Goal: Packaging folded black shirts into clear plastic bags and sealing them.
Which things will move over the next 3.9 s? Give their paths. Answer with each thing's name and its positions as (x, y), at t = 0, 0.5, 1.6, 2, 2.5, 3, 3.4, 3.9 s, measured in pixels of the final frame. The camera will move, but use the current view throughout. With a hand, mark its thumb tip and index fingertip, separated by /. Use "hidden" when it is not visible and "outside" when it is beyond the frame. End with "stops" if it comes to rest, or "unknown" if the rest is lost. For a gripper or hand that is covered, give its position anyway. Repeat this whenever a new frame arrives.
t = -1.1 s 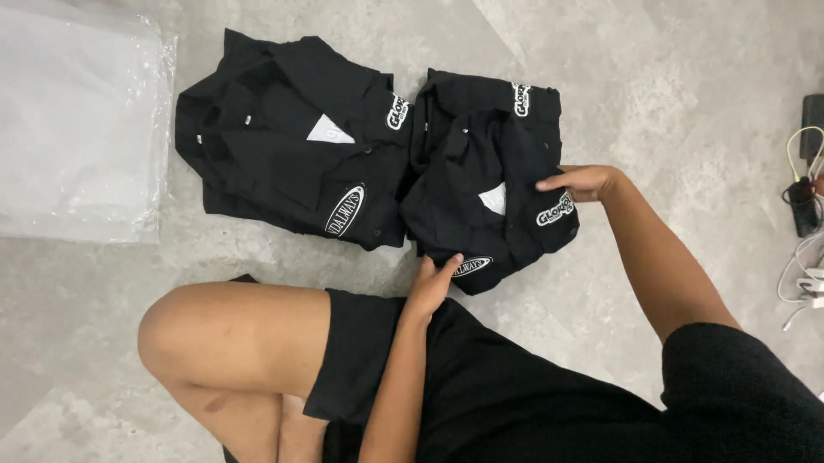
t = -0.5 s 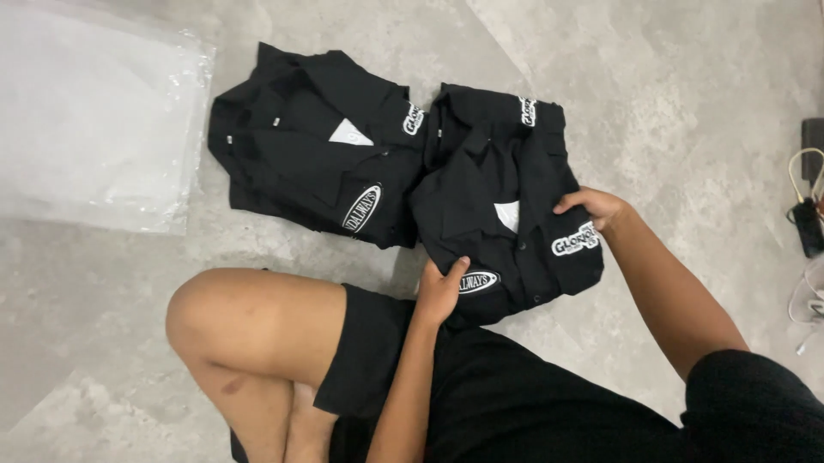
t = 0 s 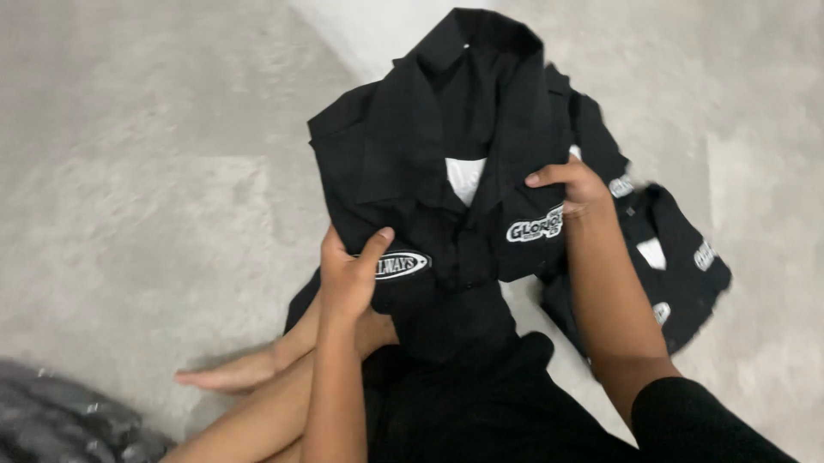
folded black shirt with white logo patches: (457, 186) (195, 246) (222, 240) (233, 247) stops
left hand: (390, 234)/(375, 210) (154, 312)/(132, 313) (184, 289)/(184, 296) (174, 282)/(175, 287) (161, 280)/(170, 276) (160, 280)/(170, 276) (154, 284)/(160, 281) (143, 281)/(158, 278)
right hand: (529, 193)/(520, 153) (253, 196)/(252, 177) (252, 208)/(254, 187) (238, 210)/(238, 180) (248, 185)/(244, 176) (260, 192)/(245, 172) (249, 189)/(243, 183) (233, 178)/(236, 178)

